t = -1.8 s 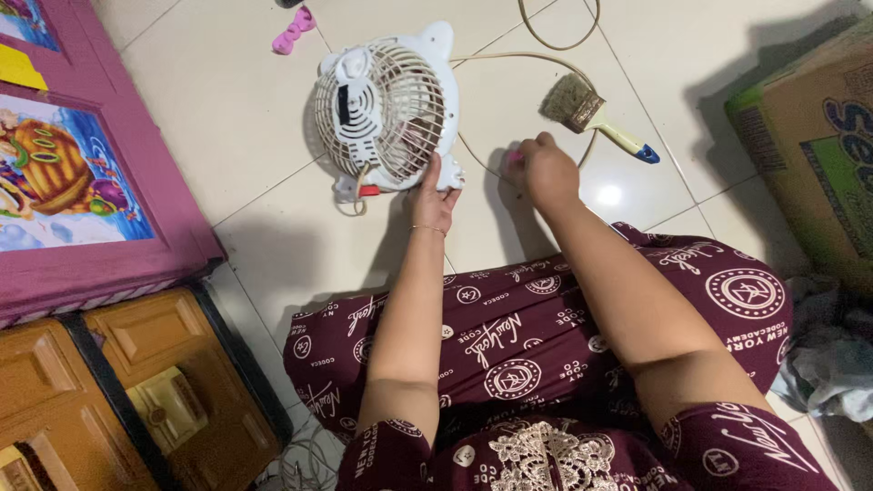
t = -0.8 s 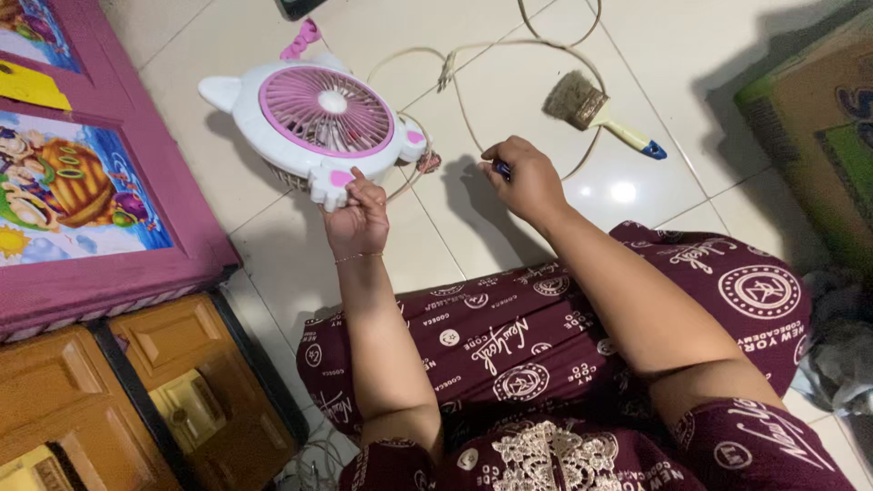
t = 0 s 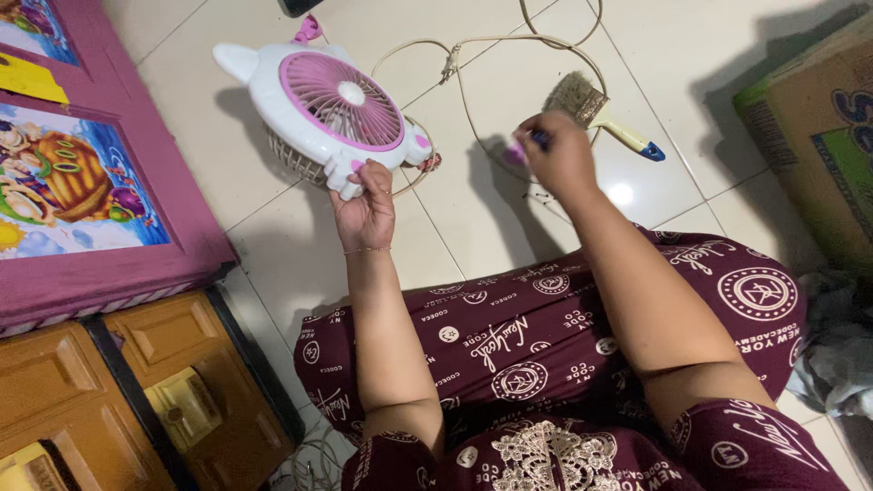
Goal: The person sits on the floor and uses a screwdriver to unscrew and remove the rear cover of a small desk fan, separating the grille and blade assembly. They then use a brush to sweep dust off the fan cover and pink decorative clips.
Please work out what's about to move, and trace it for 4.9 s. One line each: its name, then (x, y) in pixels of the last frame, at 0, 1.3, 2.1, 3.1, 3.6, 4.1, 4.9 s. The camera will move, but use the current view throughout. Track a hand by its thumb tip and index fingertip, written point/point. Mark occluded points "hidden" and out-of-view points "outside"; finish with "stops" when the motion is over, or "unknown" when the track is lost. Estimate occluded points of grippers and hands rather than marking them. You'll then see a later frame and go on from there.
small white and pink desk fan: (327, 115) (327, 105) (340, 105) (373, 172) (383, 166) (397, 157) (397, 157)
blue-handled screwdriver: (539, 139) (594, 110) (606, 90) (581, 105) (547, 125) (521, 163) (533, 179)
pink plastic bow: (307, 30) (307, 30) (307, 30) (307, 30) (307, 30) (307, 30) (304, 55)
left hand: (330, 171)/(366, 158) (321, 167)/(363, 179) (324, 172)/(356, 181) (352, 228)/(347, 234) (369, 221)/(352, 203) (303, 190)/(277, 192) (315, 109)/(310, 90)
right hand: (516, 135)/(525, 130) (572, 90)/(582, 116) (600, 88)/(594, 87) (562, 103)/(575, 92) (530, 130)/(543, 117) (508, 165)/(513, 153) (518, 183)/(528, 168)

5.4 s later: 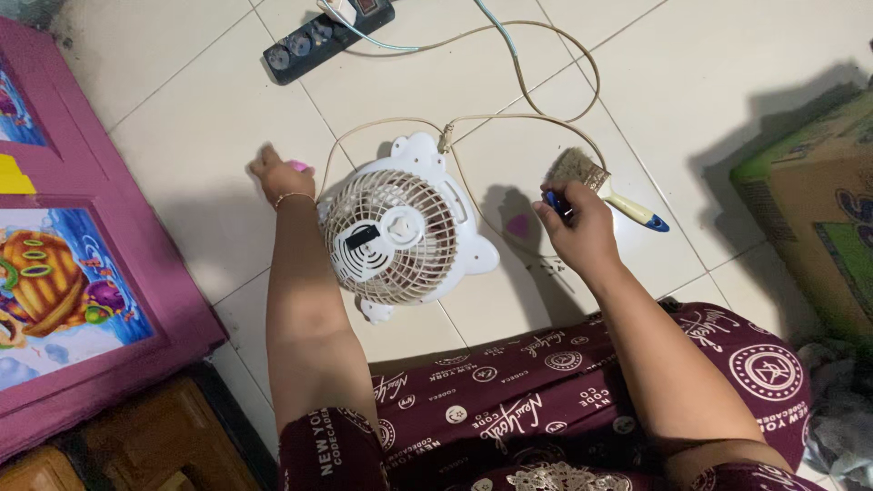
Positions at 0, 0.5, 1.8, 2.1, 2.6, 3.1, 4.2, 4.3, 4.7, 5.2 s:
small white and pink desk fan: (398, 232) (398, 232) (425, 169) (429, 169) (421, 178) (422, 177) (414, 176) (414, 175) (409, 174) (404, 172)
blue-handled screwdriver: (555, 205) (563, 184) (559, 241) (540, 276) (532, 287) (516, 292) (492, 277) (492, 276) (500, 259) (493, 264)
pink plastic bow: (297, 168) (450, 148) (532, 200) stops
left hand: (310, 166)/(281, 151) (430, 154)/(437, 136) (372, 225)/(414, 226) (383, 222)/(420, 232) (386, 234)/(403, 235) (386, 239)/(394, 236) (374, 237)/(383, 235) (372, 236)/(382, 234) (368, 233)/(377, 229) (365, 230)/(372, 227)
right hand: (538, 204)/(548, 192) (545, 182)/(561, 170) (553, 243)/(568, 224) (528, 277)/(546, 267) (520, 288)/(536, 279) (503, 297)/(522, 285) (489, 286)/(487, 276) (493, 284)/(483, 275) (491, 272)/(503, 232) (495, 262)/(517, 262)

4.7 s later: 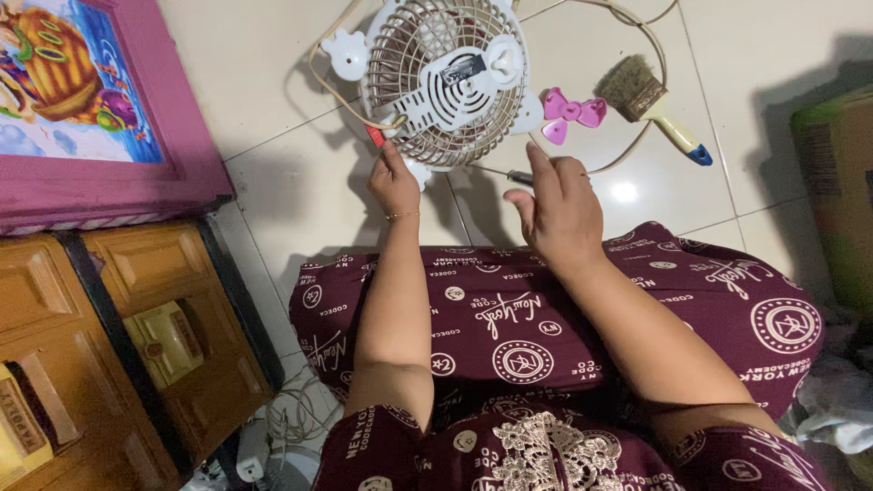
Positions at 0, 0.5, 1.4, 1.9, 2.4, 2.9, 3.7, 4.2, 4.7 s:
blue-handled screwdriver: (522, 179) (511, 193) (516, 196) (508, 189) (513, 188) (538, 162) (533, 166) (513, 172) (508, 177)
right hand: (509, 192)/(533, 149) (513, 190)/(535, 196) (508, 200)/(525, 184) (516, 196)/(521, 198) (522, 179)/(543, 193) (520, 157)/(526, 150) (506, 166)/(521, 139) (523, 185)/(510, 176) (494, 184)/(502, 174)

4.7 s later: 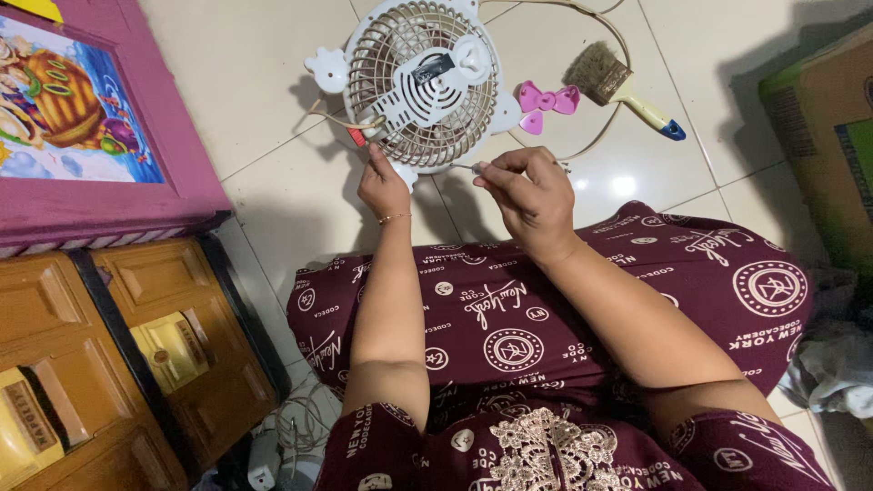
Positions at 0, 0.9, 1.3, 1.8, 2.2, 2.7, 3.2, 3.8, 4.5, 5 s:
small white and pink desk fan: (420, 86) (424, 84) (422, 84) (424, 84) (422, 84) (422, 83) (424, 83) (429, 91) (438, 91) (446, 89)
left hand: (375, 146)/(388, 152) (378, 145)/(388, 150) (377, 146)/(387, 150) (378, 145)/(389, 150) (376, 145)/(387, 150) (377, 145)/(390, 151) (377, 144)/(389, 151) (383, 145)/(397, 153) (444, 173)/(434, 167) (453, 173)/(440, 168)
right hand: (479, 179)/(485, 167) (501, 170)/(494, 163) (477, 180)/(480, 165) (472, 184)/(477, 167) (491, 178)/(485, 163) (491, 173)/(486, 154) (486, 172)/(490, 166) stops

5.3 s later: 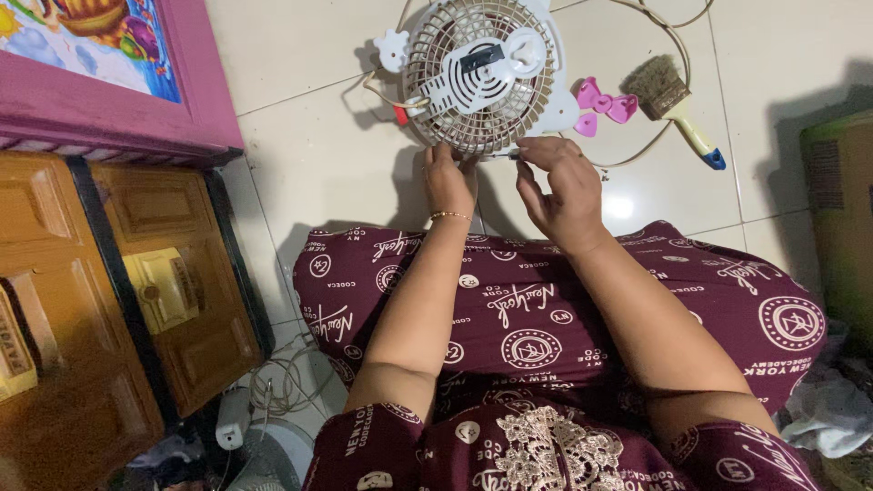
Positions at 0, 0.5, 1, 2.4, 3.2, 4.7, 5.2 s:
small white and pink desk fan: (482, 74) (483, 73) (483, 73) (482, 73) (481, 73) (449, 66) (449, 66)
blue-handled screwdriver: (522, 153) (525, 154) (522, 164) (522, 158) (528, 154) (727, 143) (747, 147)
left hand: (471, 159)/(456, 149) (472, 160)/(457, 149) (476, 157)/(459, 153) (475, 158)/(457, 151) (475, 159)/(457, 151) (577, 166)/(580, 158) (569, 165)/(566, 161)
right hand: (520, 167)/(528, 155) (521, 164)/(527, 163) (515, 161)/(526, 158) (517, 163)/(518, 132) (537, 154)/(528, 137) (726, 126)/(739, 113) (747, 125)/(758, 119)

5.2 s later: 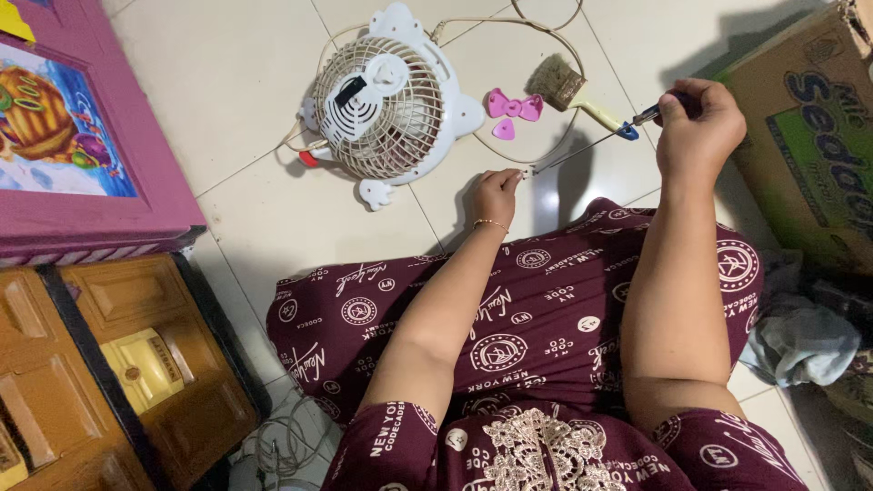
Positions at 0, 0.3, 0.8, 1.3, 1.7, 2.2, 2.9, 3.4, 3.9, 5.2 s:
small white and pink desk fan: (385, 109) (385, 109) (385, 109) (392, 102) (394, 104) (397, 109) (404, 104) (387, 115) (380, 137) (371, 125)
blue-handled screwdriver: (657, 112) (669, 114) (652, 131) (652, 120) (643, 131) (648, 138) stops
left hand: (523, 169)/(519, 166) (497, 159)/(488, 176) (359, 172)/(338, 178) (389, 172)/(373, 180) (412, 170)/(366, 155) (345, 150)/(328, 162) (338, 163)/(331, 149) (344, 160)/(365, 140) (327, 155)/(347, 163) (431, 214)/(420, 176)
right hand: (666, 94)/(674, 86) (685, 91)/(696, 93) (670, 121)/(662, 122) (675, 109)/(671, 110) (674, 108)/(675, 107) (499, 90)/(495, 98) (487, 106)/(482, 92) (456, 152)/(460, 121) (415, 206)/(418, 176) (445, 220)/(415, 167)

